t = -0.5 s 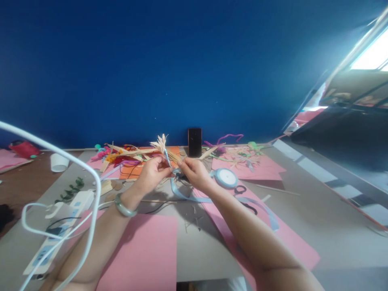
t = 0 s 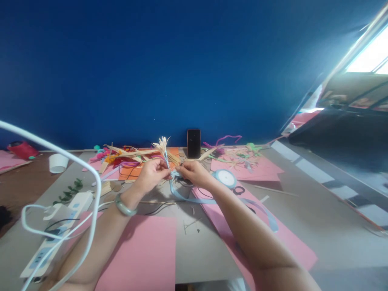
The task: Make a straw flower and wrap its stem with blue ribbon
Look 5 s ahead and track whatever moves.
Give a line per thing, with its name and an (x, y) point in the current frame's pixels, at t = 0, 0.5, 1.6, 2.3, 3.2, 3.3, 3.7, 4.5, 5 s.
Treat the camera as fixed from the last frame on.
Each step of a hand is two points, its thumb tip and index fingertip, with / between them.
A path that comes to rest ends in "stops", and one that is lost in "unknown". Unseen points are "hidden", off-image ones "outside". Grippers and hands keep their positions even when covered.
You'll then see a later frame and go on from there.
straw flower with ribbon-wrapped stem: (164, 150) (160, 150) (148, 148) (150, 146) (155, 152) (155, 151) (152, 149) stops
black hot glue gun: (184, 179) (185, 170) (195, 150) (188, 158) (203, 140) (195, 151) (185, 165) stops
left hand: (173, 170)/(167, 168) (169, 170)/(164, 167) (163, 163)/(159, 162) (163, 161)/(161, 160) (167, 168)/(164, 168) (167, 168)/(165, 167) (164, 166)/(165, 166) (166, 166)/(169, 167) (166, 165)/(169, 167)
right hand: (177, 165)/(186, 175) (186, 178)/(188, 173) (196, 158)/(197, 158) (189, 165)/(192, 167) (199, 150)/(198, 151) (194, 159)/(194, 161) (189, 172)/(190, 175) (188, 172)/(191, 175) (190, 173)/(194, 176)

